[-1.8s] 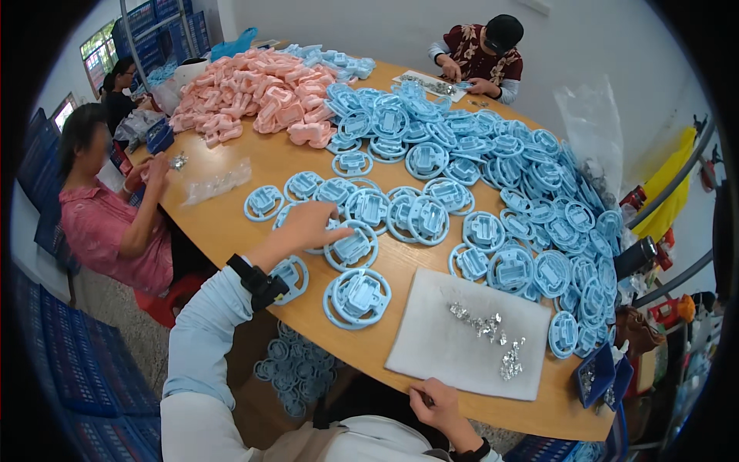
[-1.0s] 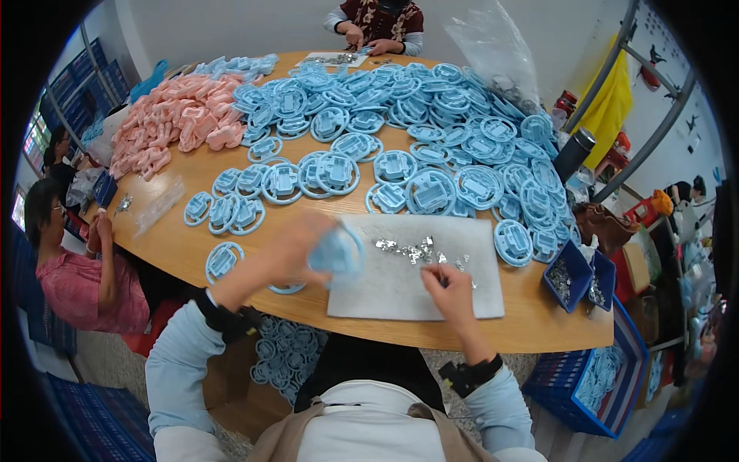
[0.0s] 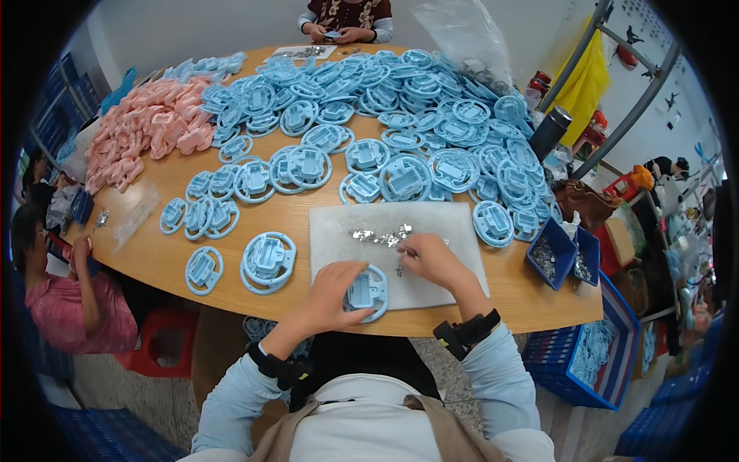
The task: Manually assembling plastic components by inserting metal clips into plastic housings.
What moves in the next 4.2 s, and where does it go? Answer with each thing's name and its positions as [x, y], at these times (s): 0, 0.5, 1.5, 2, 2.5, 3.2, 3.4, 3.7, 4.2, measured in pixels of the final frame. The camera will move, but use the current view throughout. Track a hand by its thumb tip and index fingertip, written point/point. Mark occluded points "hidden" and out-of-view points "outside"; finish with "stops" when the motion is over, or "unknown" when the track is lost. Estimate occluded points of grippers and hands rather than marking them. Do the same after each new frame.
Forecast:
thin metal screwdriver with dark handle: [408, 252] [401, 270] [364, 271] [373, 277] [373, 271] [388, 274] [378, 270] hidden hidden
right hand: [404, 261]/[405, 257] [400, 276]/[402, 273] [374, 280]/[366, 273] [371, 280]/[368, 277] [370, 275]/[370, 274] [376, 280]/[372, 271] [373, 274]/[372, 268] [382, 302]/[376, 278] [382, 310]/[374, 286]

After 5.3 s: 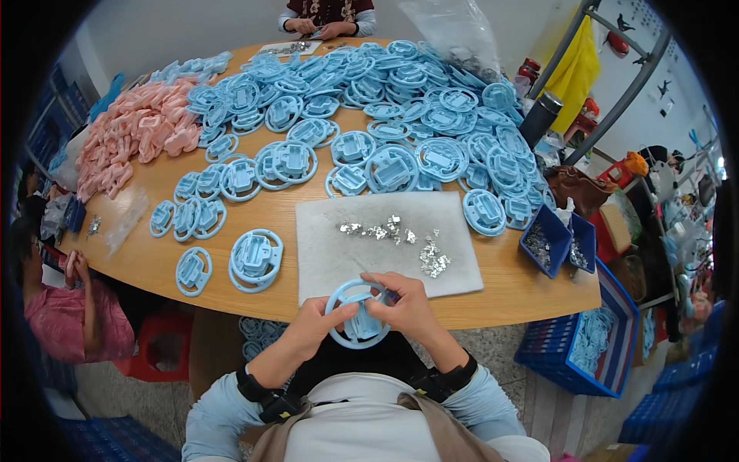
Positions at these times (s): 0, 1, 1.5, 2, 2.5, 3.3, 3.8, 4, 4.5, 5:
light blue round plastic housing: [358, 314] [359, 281] [366, 276] [369, 277] [359, 276] [368, 277] [371, 276] [368, 277] [370, 278] [364, 277]
thin metal screwdriver with dark handle: [385, 293] [436, 233] [378, 254] [357, 260] [337, 265] hidden hidden hidden hidden hidden
left hand: [354, 306]/[357, 309] [359, 301]/[359, 257] [377, 297]/[366, 253] [372, 295]/[363, 252] [352, 291]/[344, 249] [373, 297]/[362, 257] [376, 295]/[364, 256] [374, 295]/[362, 255] [370, 295]/[362, 257] [376, 293]/[358, 253]
right hand: [367, 305]/[363, 276] [422, 239]/[424, 236] [370, 260]/[371, 255] [367, 268]/[364, 260] [358, 278]/[358, 259] [386, 299]/[379, 276] [384, 297]/[377, 273] [383, 297]/[375, 274] [381, 301]/[375, 275] [392, 279]/[393, 256]

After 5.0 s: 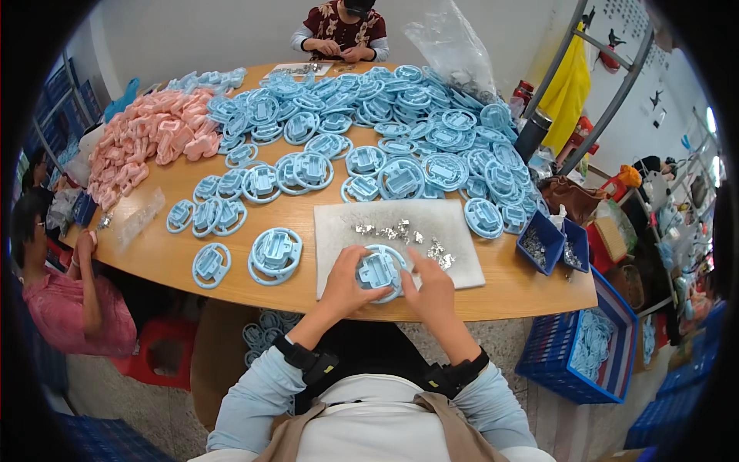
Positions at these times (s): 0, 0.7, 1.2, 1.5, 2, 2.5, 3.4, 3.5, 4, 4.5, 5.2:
light blue round plastic housing: [379, 273] [368, 295] [368, 281] [367, 285] [367, 285] [367, 285] [367, 285] [367, 285] [367, 285] [367, 285] [373, 283]
thin metal screwdriver with dark handle: hidden [394, 276] [420, 220] [412, 221] [412, 243] [412, 239] [371, 244] [368, 246] [399, 230] [387, 231] [422, 267]
left hand: [388, 291]/[373, 254] [360, 283]/[360, 290] [367, 268]/[360, 263] [356, 257]/[353, 247] [381, 243]/[385, 234] [381, 265]/[379, 249] [370, 237]/[381, 244] [367, 233]/[379, 240] [379, 233]/[382, 242] [374, 244]/[376, 250] [375, 302]/[366, 261]
right hand: [403, 277]/[405, 256] [388, 288]/[383, 269] [418, 228]/[417, 226] [412, 226]/[413, 227] [412, 246]/[411, 242] [413, 248]/[413, 243] [383, 255]/[382, 241] [380, 257]/[379, 238] [392, 242]/[393, 236] [383, 250]/[386, 244] [405, 266]/[407, 259]

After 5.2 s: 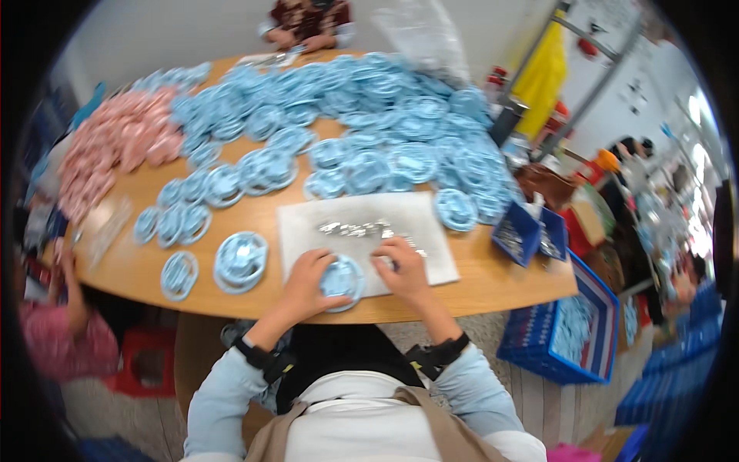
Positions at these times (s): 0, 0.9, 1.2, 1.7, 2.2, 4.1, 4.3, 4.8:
light blue round plastic housing: [339, 282] [333, 282] [336, 284] [271, 327] hidden hidden hidden hidden
light blue round plastic housing: [241, 258] [241, 258] [241, 258] [241, 258] [242, 252] [339, 280] stops
thin metal screwdriver with dark handle: [389, 262] [365, 259] [358, 258] hidden hidden [390, 210] [396, 220] [386, 241]
left hand: [344, 301]/[332, 259] [343, 300]/[332, 259] [344, 303]/[331, 261] [260, 315]/[270, 309] [214, 351]/[203, 340] [338, 288]/[334, 265] [336, 284]/[332, 263] [344, 292]/[333, 259]
right hand: [372, 262]/[373, 255] [341, 276]/[340, 260] [342, 272]/[343, 255] [276, 320]/[270, 293] [262, 278]/[261, 272] [387, 221]/[389, 221] [395, 229]/[392, 227] [380, 254]/[378, 246]

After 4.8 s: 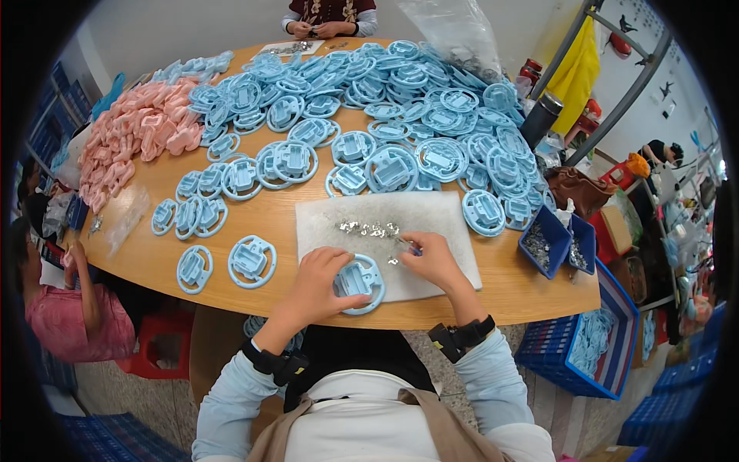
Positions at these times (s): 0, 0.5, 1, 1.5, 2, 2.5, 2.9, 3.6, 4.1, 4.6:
thin metal screwdriver with dark handle: [410, 244] [393, 262] [357, 270] [362, 269] [366, 265] [349, 264] [362, 261] [360, 262] [376, 262] [366, 261]
left hand: [362, 295]/[352, 260] [359, 284]/[353, 258] [348, 274]/[351, 266] [347, 273]/[350, 264] [348, 273]/[350, 266] [353, 288]/[353, 268] [353, 283]/[349, 260] [352, 266]/[349, 264] stops
right hand: [403, 257]/[402, 247] [384, 264]/[384, 257] [368, 276]/[361, 269] [365, 273]/[362, 267] [364, 273]/[362, 264] [363, 273]/[366, 271] [365, 270]/[364, 265] [364, 272]/[366, 268] [368, 268]/[363, 261] [366, 266]/[365, 263]

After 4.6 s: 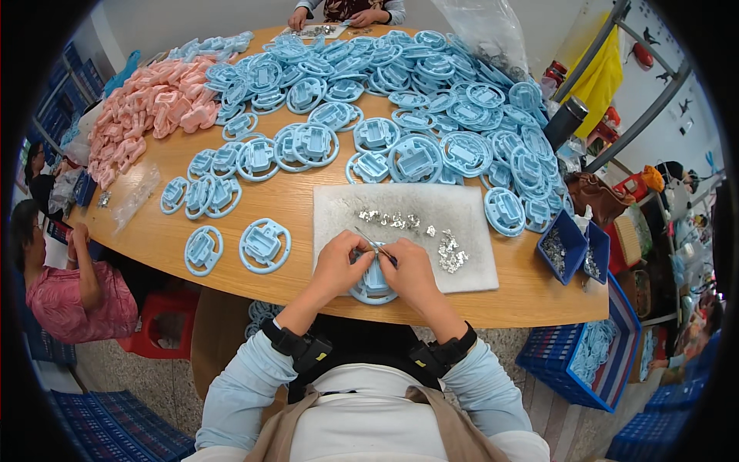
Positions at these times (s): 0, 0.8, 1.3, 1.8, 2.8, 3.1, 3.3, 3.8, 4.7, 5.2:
light blue round plastic housing: [374, 275] [373, 271] [374, 269] [374, 295] [371, 268] [373, 276] stops
thin metal screwdriver with dark handle: [382, 252] hidden hidden [412, 268] [450, 213] [433, 230] [412, 247] [415, 249] [374, 251] hidden
left hand: [371, 255]/[365, 252] [377, 289]/[370, 249] [380, 288]/[372, 247] [375, 285]/[375, 268] [367, 287]/[373, 280] [354, 316]/[350, 315] [367, 297]/[366, 258] [380, 293]/[373, 249] [381, 291]/[372, 250] [382, 288]/[371, 250]
right hand: [382, 256]/[381, 253] [391, 293]/[386, 267] [395, 278]/[399, 256] [386, 285]/[390, 261] [447, 226]/[451, 227] [428, 235]/[431, 233] [410, 249]/[411, 246] [419, 257]/[416, 252] [379, 263]/[375, 251] [382, 271]/[383, 246]

